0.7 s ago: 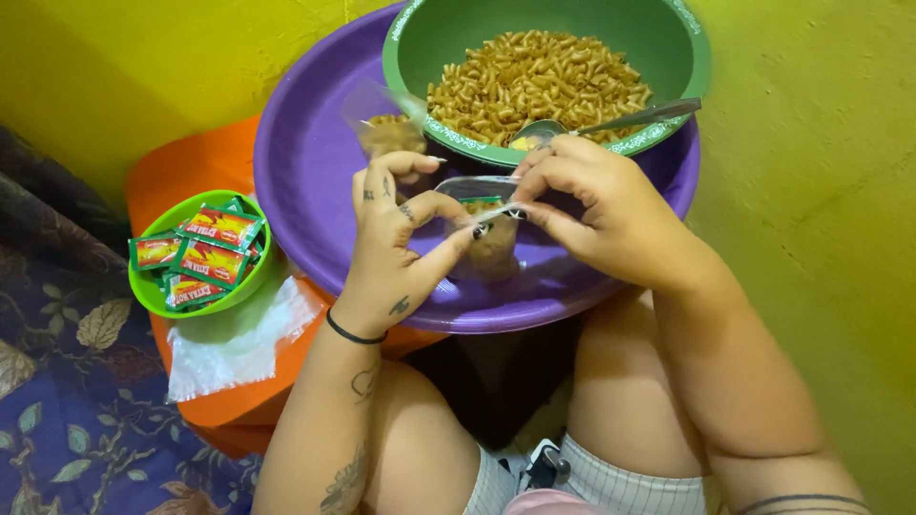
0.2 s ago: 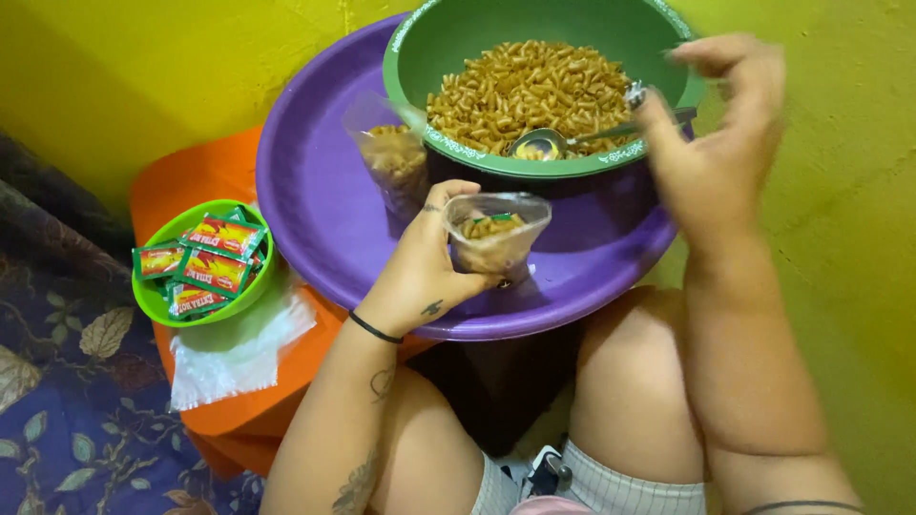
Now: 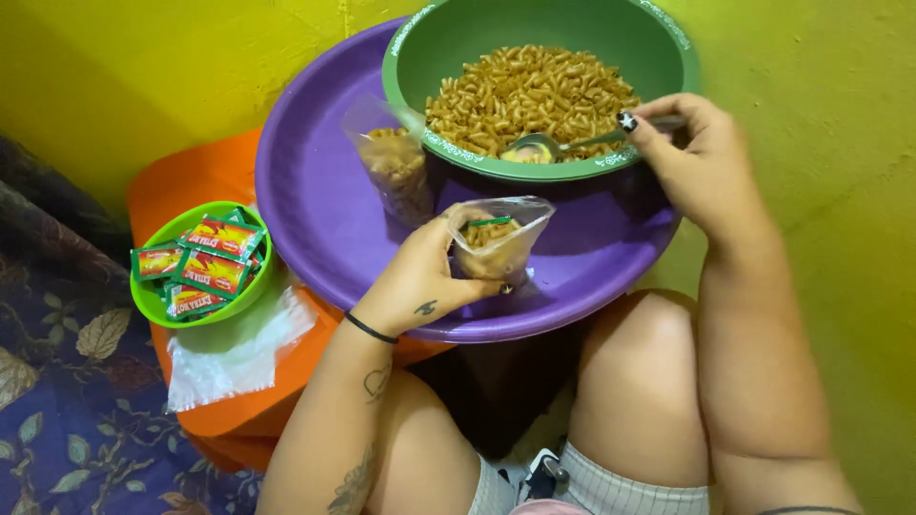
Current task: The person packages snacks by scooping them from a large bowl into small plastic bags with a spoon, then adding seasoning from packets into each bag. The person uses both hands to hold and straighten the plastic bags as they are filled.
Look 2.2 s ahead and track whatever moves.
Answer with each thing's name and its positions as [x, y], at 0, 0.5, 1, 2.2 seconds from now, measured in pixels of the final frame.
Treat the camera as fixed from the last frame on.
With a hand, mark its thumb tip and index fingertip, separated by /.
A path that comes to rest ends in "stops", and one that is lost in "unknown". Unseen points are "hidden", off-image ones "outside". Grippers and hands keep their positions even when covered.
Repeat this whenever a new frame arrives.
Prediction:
metal spoon: [593, 140] [586, 143] [585, 122] [512, 246]
right hand: [634, 131]/[635, 119] [630, 106]/[617, 117] [679, 61]/[663, 81] [531, 260]/[517, 237]

